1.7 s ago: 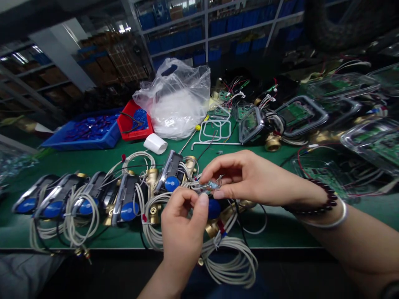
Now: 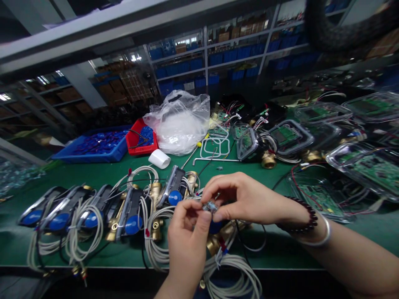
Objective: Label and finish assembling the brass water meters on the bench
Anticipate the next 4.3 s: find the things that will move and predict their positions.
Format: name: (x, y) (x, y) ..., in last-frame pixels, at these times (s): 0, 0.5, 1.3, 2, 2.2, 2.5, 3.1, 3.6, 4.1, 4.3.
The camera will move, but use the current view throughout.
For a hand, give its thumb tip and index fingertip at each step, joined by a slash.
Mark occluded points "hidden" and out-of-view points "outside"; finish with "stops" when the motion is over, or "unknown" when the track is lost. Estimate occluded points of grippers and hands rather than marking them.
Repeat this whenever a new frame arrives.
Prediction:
small light-blue wire seal: (211, 207) (205, 203) (206, 195) (214, 209) (217, 212) (212, 206) hidden hidden hidden hidden
left hand: (203, 207)/(199, 209) (200, 197)/(208, 200) (199, 194)/(208, 186) (208, 206)/(219, 200) (212, 207)/(225, 210) (210, 204)/(219, 202) (213, 204)/(222, 200) (211, 207)/(218, 200) (212, 210)/(217, 205) (213, 211)/(217, 206)
right hand: (210, 225)/(203, 205) (211, 200)/(202, 202) (207, 189)/(203, 196) (218, 198)/(213, 204) (221, 209)/(216, 210) (216, 204)/(213, 210) (218, 199)/(214, 206) (216, 197)/(211, 206) (214, 200)/(210, 209) (214, 204)/(217, 215)

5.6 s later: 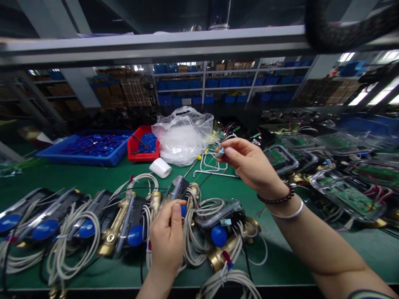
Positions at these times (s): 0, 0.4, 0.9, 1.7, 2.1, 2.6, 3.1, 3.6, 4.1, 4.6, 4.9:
small light-blue wire seal: (221, 152) hidden hidden hidden hidden hidden (199, 176) (197, 179) (196, 181) (193, 183) (192, 184)
brass water meter with blue cap and coiled cable: (178, 194) (178, 194) (188, 197) (190, 197) (189, 197) (196, 196) stops
left hand: (180, 205)/(187, 202) (183, 199)/(185, 197) (182, 207)/(183, 184) (182, 208)/(185, 185) (183, 205)/(184, 184) (189, 192)/(194, 194) (194, 190)/(189, 194) (193, 187)/(192, 191) (193, 186)/(193, 191) (187, 184)/(182, 177) (191, 181)/(190, 182)
right hand: (220, 154)/(216, 154) (188, 189)/(180, 190) (196, 157)/(190, 162) (199, 160)/(191, 163) (196, 168)/(189, 171) (195, 172)/(190, 174) (200, 179)/(190, 177) (200, 180)/(192, 182) (202, 181)/(192, 183) (194, 189)/(190, 182) (191, 186)/(189, 189)

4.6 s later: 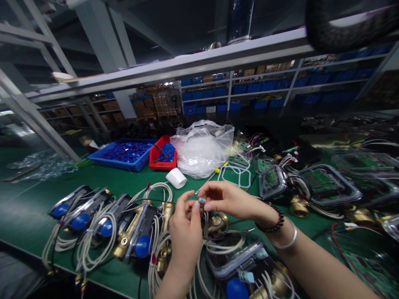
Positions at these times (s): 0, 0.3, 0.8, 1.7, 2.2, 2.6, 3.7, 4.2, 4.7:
small light-blue wire seal: (202, 201) (201, 202) (199, 204) (201, 195) (201, 194) (201, 194) (197, 193) stops
left hand: (196, 201)/(192, 192) (200, 199)/(200, 198) (195, 195)/(202, 200) (196, 195)/(203, 193) (197, 196)/(205, 196) (200, 198)/(206, 193) (192, 198)/(199, 193) stops
right hand: (200, 209)/(199, 200) (199, 205)/(197, 207) (203, 202)/(203, 207) (202, 191)/(203, 199) (202, 193)/(200, 196) (202, 190)/(201, 196) (198, 195)/(196, 196) (194, 195)/(195, 195) (196, 198)/(197, 196)

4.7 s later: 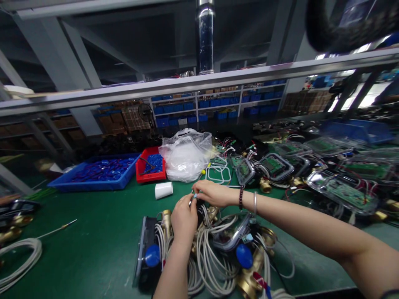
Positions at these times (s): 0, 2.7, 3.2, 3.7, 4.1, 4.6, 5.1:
brass water meter with blue cap and coiled cable: (203, 213) (197, 223) (205, 214) (195, 214) stops
brass water meter with blue cap and coiled cable: (155, 247) (155, 247) (155, 247) (152, 240) (137, 226) stops
brass water meter with blue cap and coiled cable: (242, 243) (242, 243) (242, 243) (242, 243) (242, 243) (236, 245) (233, 243)
left hand: (192, 201)/(194, 195) (197, 203)/(193, 198) (205, 212)/(202, 200) (155, 243)/(144, 226) (133, 232)/(119, 220) (131, 236)/(120, 224) (130, 238)/(119, 227)

